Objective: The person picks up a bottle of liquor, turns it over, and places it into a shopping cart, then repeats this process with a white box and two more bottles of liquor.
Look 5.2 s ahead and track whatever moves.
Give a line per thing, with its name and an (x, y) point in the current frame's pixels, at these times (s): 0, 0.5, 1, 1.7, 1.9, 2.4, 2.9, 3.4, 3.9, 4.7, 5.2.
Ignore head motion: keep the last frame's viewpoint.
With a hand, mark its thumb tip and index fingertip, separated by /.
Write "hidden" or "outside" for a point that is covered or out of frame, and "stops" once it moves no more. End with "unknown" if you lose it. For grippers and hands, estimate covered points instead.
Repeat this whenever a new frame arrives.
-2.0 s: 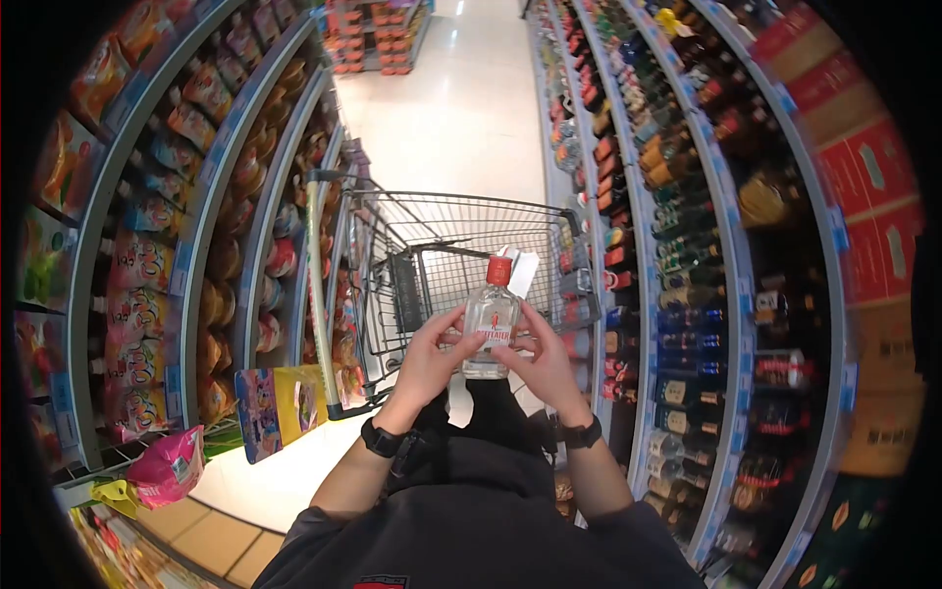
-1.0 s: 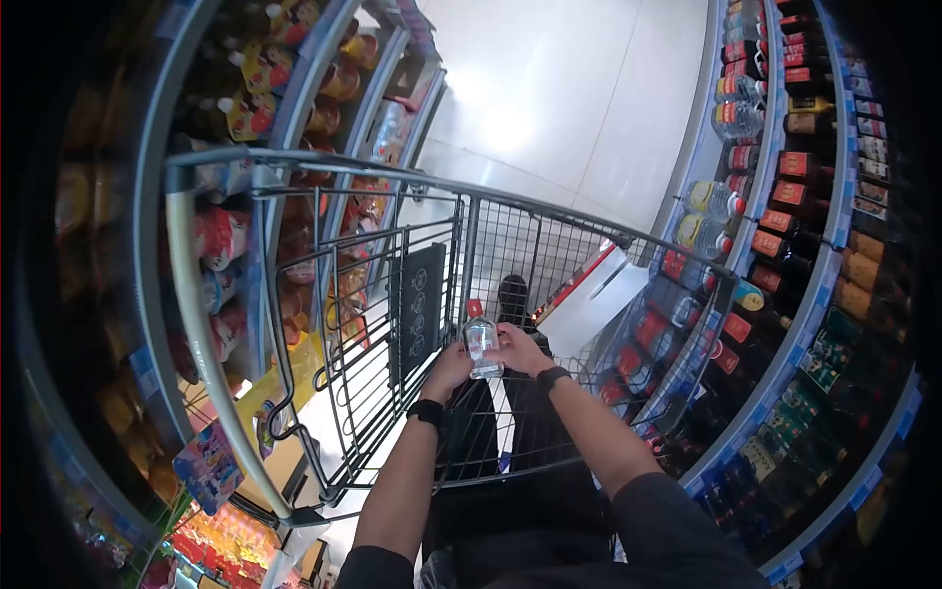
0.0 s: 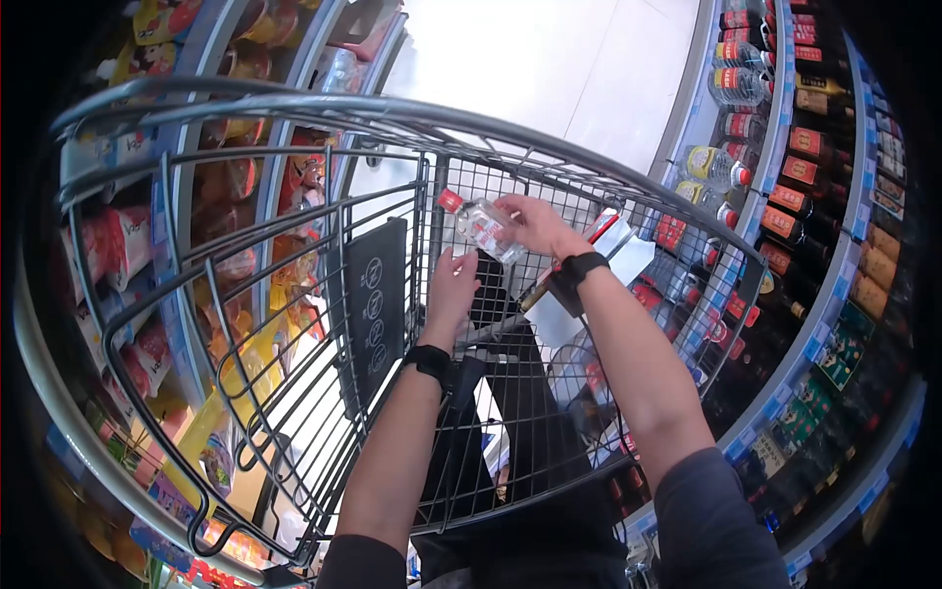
clear gin bottle with red cap: (487, 228) (477, 186) (482, 186) (490, 190) stops
left hand: (472, 255)/(452, 247) (478, 211)/(474, 205) (478, 198)/(468, 194) (642, 420)/(629, 389) outside outside outside outside outside outside outside
right hand: (501, 236)/(499, 210) (499, 200)/(494, 179) (511, 202)/(527, 197) (578, 313)/(573, 288) (628, 493)/(636, 464) outside outside outside outside outside outside

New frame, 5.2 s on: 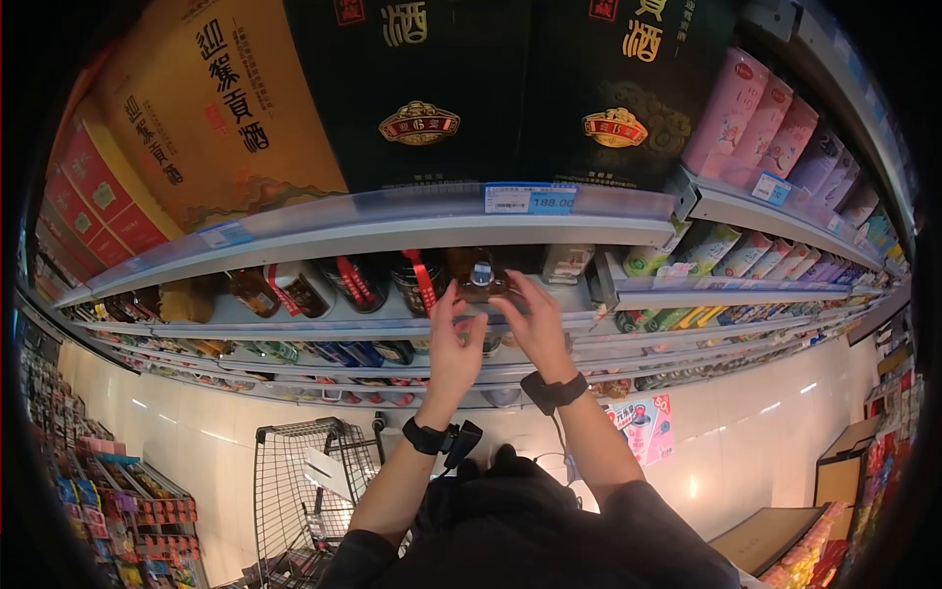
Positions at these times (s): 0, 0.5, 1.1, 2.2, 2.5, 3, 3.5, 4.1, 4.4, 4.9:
amber Chivas Regal whisky bottle: (480, 283) (490, 357) (487, 368) (457, 383) (451, 384) (443, 403) (504, 401) (473, 395) (475, 389) (489, 392)
left hand: (480, 317)/(453, 283) (493, 362)/(476, 334) (471, 358)/(466, 342) (452, 383)/(436, 338) (425, 391)/(412, 349) (412, 404)/(394, 364) (472, 405)/(449, 370) (436, 403)/(461, 379) (438, 396)/(444, 366) (440, 408)/(467, 373)
right hand: (495, 301)/(508, 273) (512, 377)/(517, 340) (537, 363)/(467, 396) (494, 383)/(447, 389) (482, 397)/(454, 384) (485, 402)/(446, 390) (542, 395)/(485, 407) (498, 420)/(513, 360) (506, 407)/(507, 362) (518, 415)/(512, 373)

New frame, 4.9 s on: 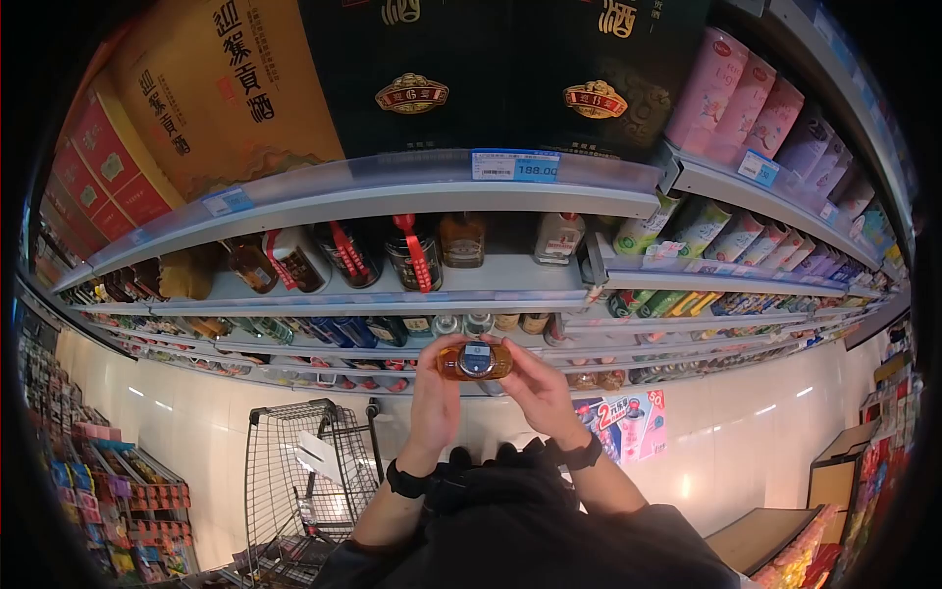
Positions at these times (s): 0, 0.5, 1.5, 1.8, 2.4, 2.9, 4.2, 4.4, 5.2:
amber Chivas Regal whisky bottle: (475, 361) (493, 377) (513, 371) (504, 389) (340, 503) (285, 565) (323, 518) stops
left hand: (425, 370)/(453, 337) (458, 362)/(480, 342) (449, 352)/(489, 339) (478, 386)/(470, 356) (330, 515)/(328, 491) (278, 571)/(277, 556) (325, 527)/(332, 527) (321, 530)/(328, 528) (313, 534)/(323, 530)
right hand: (502, 382)/(498, 340) (510, 382)/(521, 345) (531, 328)/(502, 337) (517, 360)/(504, 338) (340, 484)/(317, 451) (259, 543)/(263, 541) (314, 507)/(319, 506) (314, 508)/(318, 507) (315, 500)/(320, 497)

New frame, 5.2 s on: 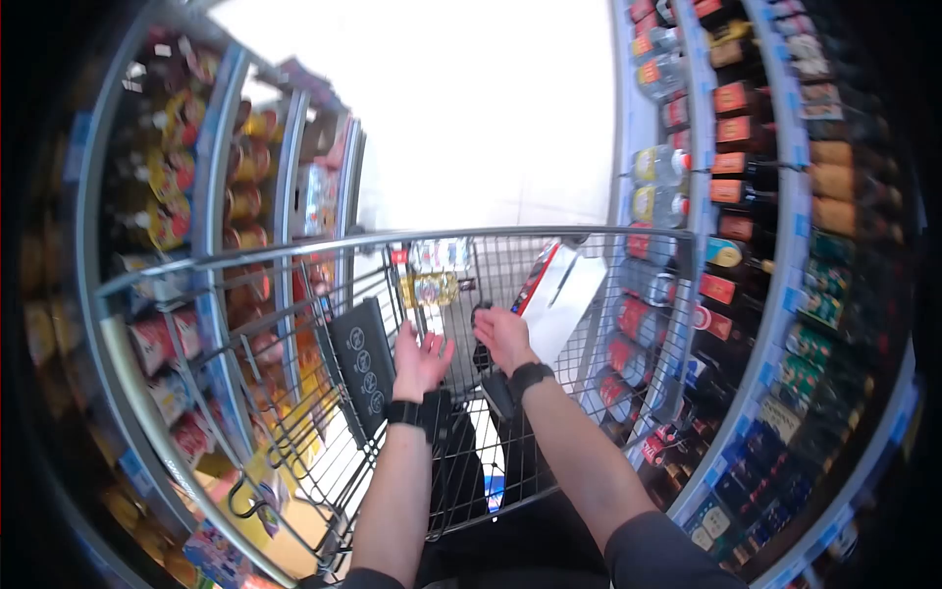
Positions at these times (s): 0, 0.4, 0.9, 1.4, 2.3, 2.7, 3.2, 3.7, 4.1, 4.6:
left hand: (407, 319)/(418, 326) (438, 560)/(445, 542) outside outside outside outside outside outside unknown
right hand: (483, 313)/(485, 307) (578, 509)/(572, 475) outside outside outside outside outside outside unknown

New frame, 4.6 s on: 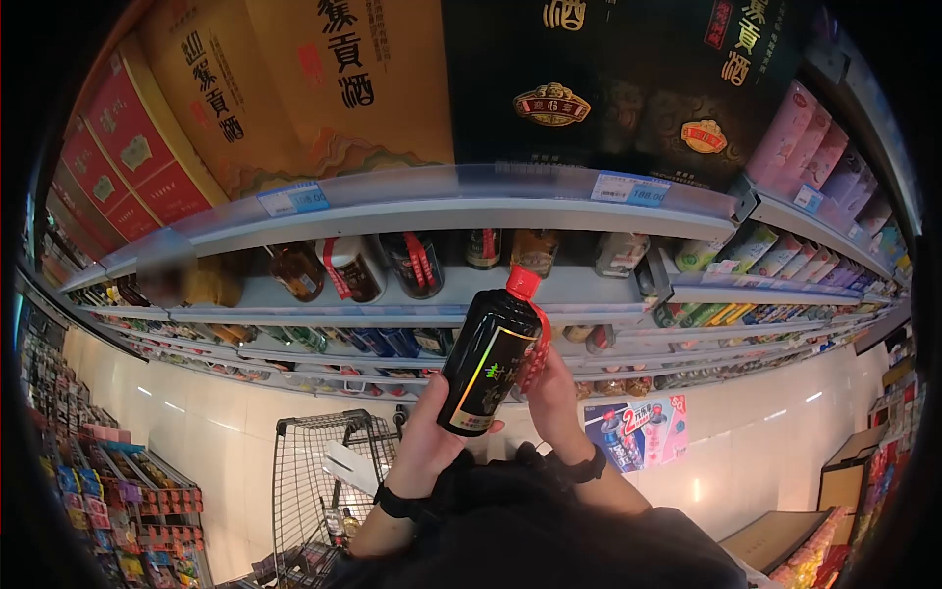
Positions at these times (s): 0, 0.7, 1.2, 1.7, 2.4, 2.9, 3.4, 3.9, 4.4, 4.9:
black liquor bottle with red cap and ribbon: (490, 358) (524, 369) (480, 345) (510, 362) (511, 367) (531, 367) (536, 379) (500, 350) (506, 354) (536, 360)
left hand: (426, 373)/(474, 364) (438, 373)/(509, 375) (447, 399)/(428, 350) (507, 432)/(455, 372) (446, 402)/(478, 368) (514, 440)/(468, 370) (443, 384)/(518, 390) (459, 411)/(455, 362) (508, 415)/(433, 377) (529, 448)/(478, 401)
right hand: (534, 372)/(524, 331) (559, 394)/(549, 324) (519, 372)/(540, 317) (541, 358)/(537, 320) (562, 374)/(540, 319) (622, 328)/(545, 311) (625, 330)/(540, 315) (585, 356)/(553, 324) (503, 413)/(525, 344) (569, 366)/(536, 323)

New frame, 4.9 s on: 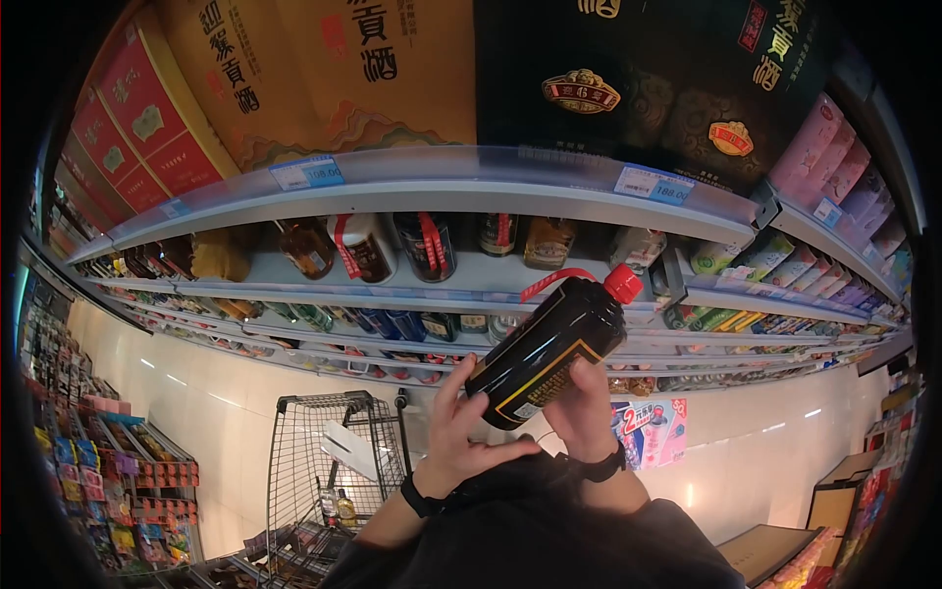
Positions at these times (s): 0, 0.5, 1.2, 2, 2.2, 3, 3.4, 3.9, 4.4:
black liquor bottle with red cap and ribbon: (548, 352) (562, 364) (529, 338) (490, 339) (491, 363) (491, 367) (481, 376) (453, 384) (457, 419)
left hand: (534, 442)/(486, 390) (503, 402)/(529, 377) (527, 413)/(475, 356) (510, 389)/(474, 322) (505, 391)/(475, 320) (494, 438)/(482, 380) (437, 387)/(471, 393) (416, 390)/(448, 396) (470, 463)/(449, 421)
right hand: (581, 360)/(550, 314) (622, 364)/(558, 305) (507, 386)/(540, 309) (479, 395)/(502, 292) (483, 405)/(492, 313) (486, 340)/(482, 324) (476, 327)/(457, 351) (444, 337)/(434, 364) (443, 412)/(437, 374)

